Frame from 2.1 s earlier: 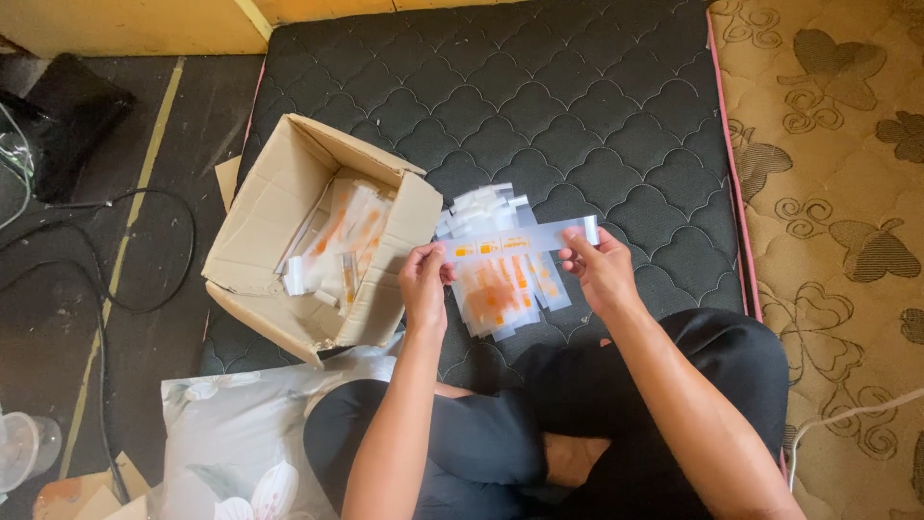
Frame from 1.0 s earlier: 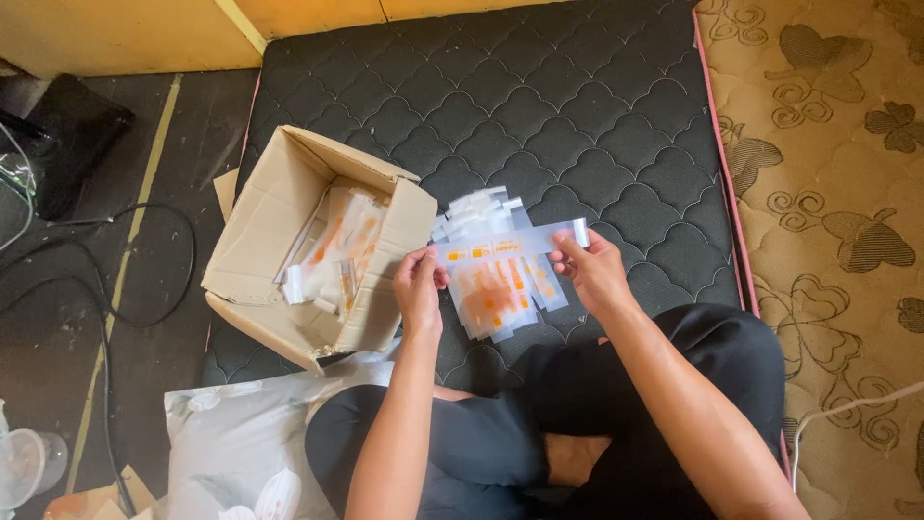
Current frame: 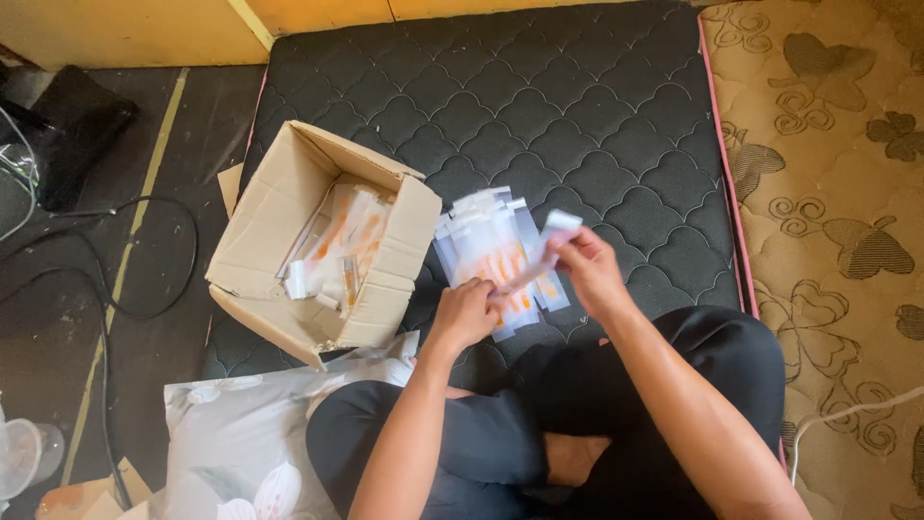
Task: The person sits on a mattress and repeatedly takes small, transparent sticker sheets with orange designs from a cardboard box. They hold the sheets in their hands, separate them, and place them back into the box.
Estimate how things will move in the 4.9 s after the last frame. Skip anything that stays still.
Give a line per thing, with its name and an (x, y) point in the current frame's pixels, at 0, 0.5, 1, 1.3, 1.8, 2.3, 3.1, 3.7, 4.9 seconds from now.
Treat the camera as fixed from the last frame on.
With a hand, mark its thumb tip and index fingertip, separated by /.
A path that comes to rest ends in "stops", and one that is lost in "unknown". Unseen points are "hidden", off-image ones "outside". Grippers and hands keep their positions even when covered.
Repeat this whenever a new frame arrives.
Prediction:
translucent sticker strip with orange print: (537, 269) (525, 294) (488, 305) (480, 304) (480, 304) (481, 304) (481, 303) (500, 283) (482, 301)
left hand: (493, 308)/(494, 294) (497, 278)/(497, 274) (461, 247)/(461, 242) (454, 245)/(453, 239) (453, 247)/(451, 240) (452, 248)/(449, 241) (447, 249)/(446, 243) (476, 284)/(476, 281) (455, 254)/(455, 252)
right hand: (548, 240)/(550, 232) (510, 286)/(513, 271) (499, 337)/(499, 326) (500, 363)/(505, 355) (500, 364)/(504, 357) (502, 365)/(504, 357) (502, 362)/(505, 355) (519, 291)/(523, 284) (502, 324)/(495, 337)

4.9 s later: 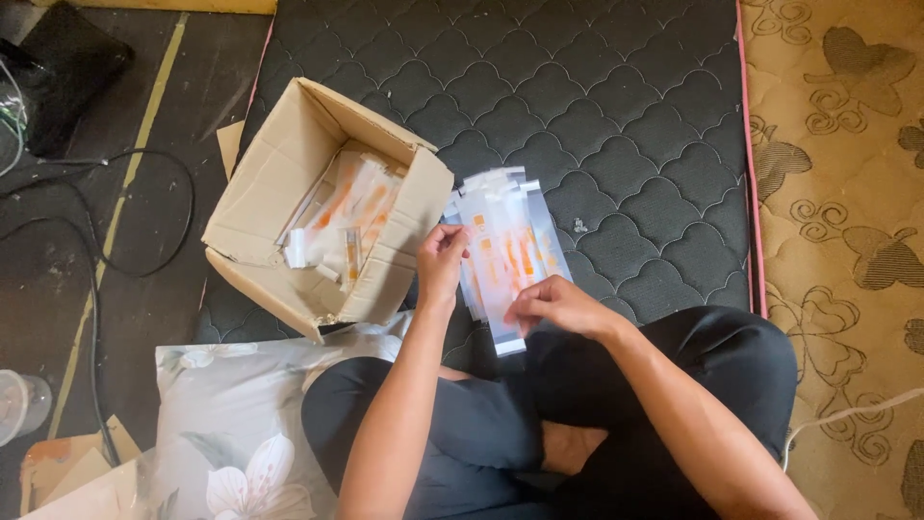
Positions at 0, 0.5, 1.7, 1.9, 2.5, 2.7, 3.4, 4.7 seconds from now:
translucent sticker strip with orange print: (494, 283) (494, 289) (490, 256) (520, 227) (608, 254) (609, 252) (543, 233) (533, 228)
left hand: (468, 233)/(469, 230) (474, 238)/(476, 238) (445, 227)/(443, 225) (461, 231)/(456, 229) (533, 256)/(540, 264) (526, 254)/(529, 256) (460, 243)/(466, 247) (448, 241)/(453, 233)
right hand: (514, 308)/(506, 321) (516, 319)/(507, 337) (536, 287)/(531, 279) (577, 231)/(595, 207) (535, 259)/(544, 279) (534, 257)/(548, 278) (574, 227)/(578, 232) (582, 223)/(583, 221)

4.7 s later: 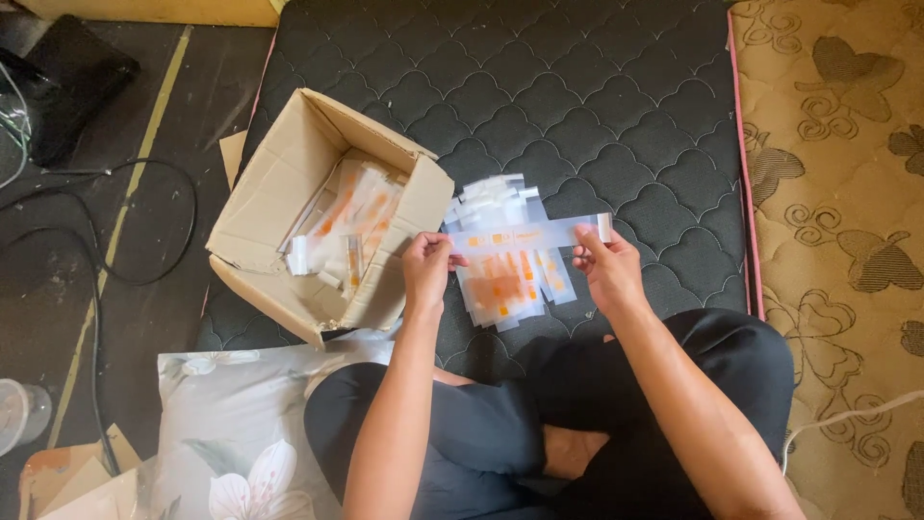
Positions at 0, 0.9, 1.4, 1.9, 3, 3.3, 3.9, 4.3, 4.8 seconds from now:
translucent sticker strip with orange print: (530, 235) (566, 242) (525, 291) (511, 302) (489, 292) (492, 292) (491, 251) (532, 237) (541, 240)
left hand: (447, 248)/(451, 241) (495, 278)/(491, 251) (527, 265)/(517, 272) (486, 242)/(485, 253) (464, 234)/(466, 233) (467, 233)/(470, 234) (444, 234)/(438, 228) (498, 253)/(495, 254) (490, 259)/(483, 255)
right hand: (578, 230)/(579, 228) (588, 226)/(586, 226) (528, 267)/(534, 267) (501, 314)/(502, 302) (503, 358)/(500, 351) (502, 359)/(500, 352) (543, 288)/(539, 285) (552, 256)/(538, 257) (563, 240)/(564, 239)

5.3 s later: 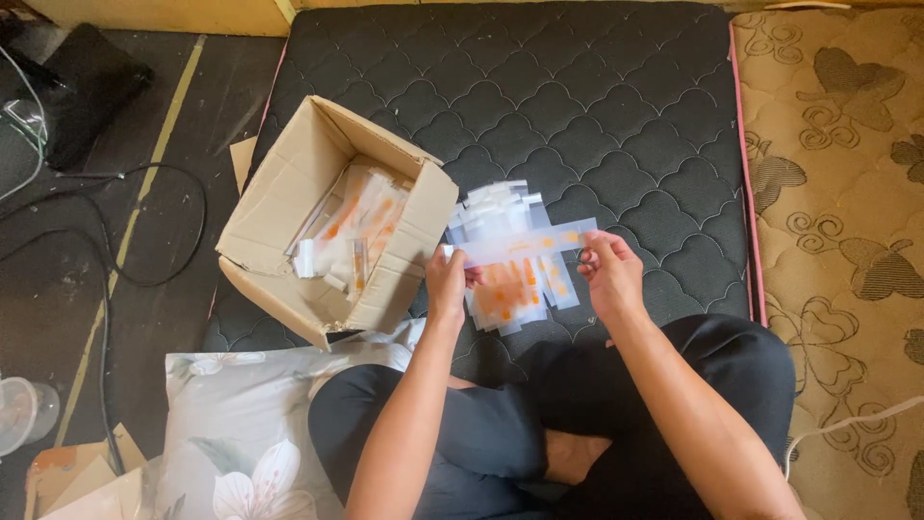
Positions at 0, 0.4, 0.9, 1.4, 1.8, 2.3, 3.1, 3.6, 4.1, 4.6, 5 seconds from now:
translucent sticker strip with orange print: (521, 244) (521, 244) (521, 244) (550, 279) (533, 304) (505, 302) (502, 303) (504, 303) (499, 286) (533, 295) (530, 289)
left hand: (466, 260)/(466, 258) (465, 259)/(465, 257) (463, 259)/(465, 256) (510, 317)/(513, 305) (519, 278)/(520, 275) (471, 246)/(469, 238) (476, 241)/(473, 236) (476, 243)/(473, 238) (470, 250)/(469, 244) (521, 312)/(517, 307) (511, 265)/(512, 261)
right hand: (589, 237)/(591, 237) (588, 238)/(590, 236) (587, 238)/(589, 236) (581, 232)/(583, 228) (529, 273)/(531, 257) (507, 322)/(505, 325) (518, 348)/(512, 348) (526, 345)/(517, 346) (516, 323)/(520, 326) (549, 265)/(539, 264) (551, 251)/(524, 263)

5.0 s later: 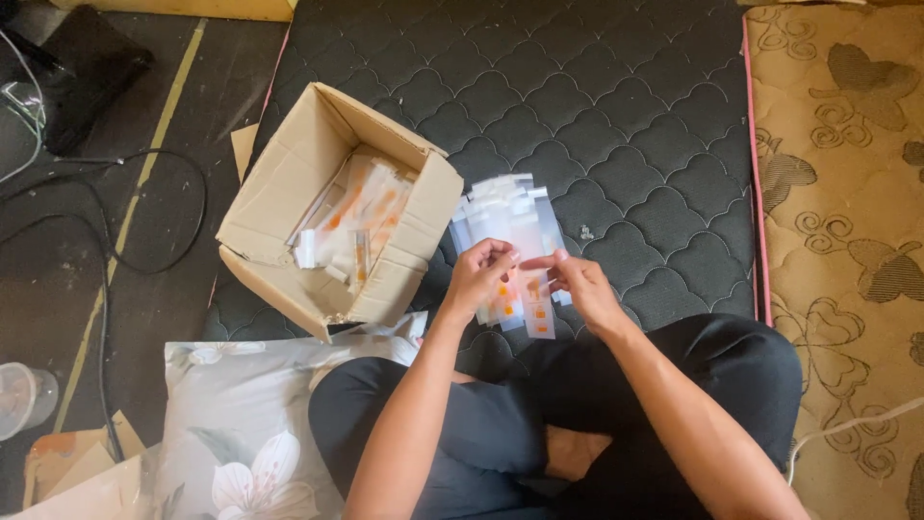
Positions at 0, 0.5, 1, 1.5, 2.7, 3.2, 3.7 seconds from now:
translucent sticker strip with orange print: (533, 282) (505, 284) (497, 289) (495, 287) (509, 260) (490, 251) (490, 251)
left hand: (515, 258)/(516, 253) (483, 235)/(481, 232) (479, 235)/(476, 232) (477, 237)/(473, 233) (494, 251)/(493, 220) (348, 248)/(356, 247) (362, 291)/(332, 266)
right hand: (556, 244)/(528, 255) (525, 304)/(511, 315) (527, 337)/(511, 350) (518, 330)/(510, 346) (512, 311)/(507, 291) (315, 258)/(308, 243) (380, 284)/(373, 253)

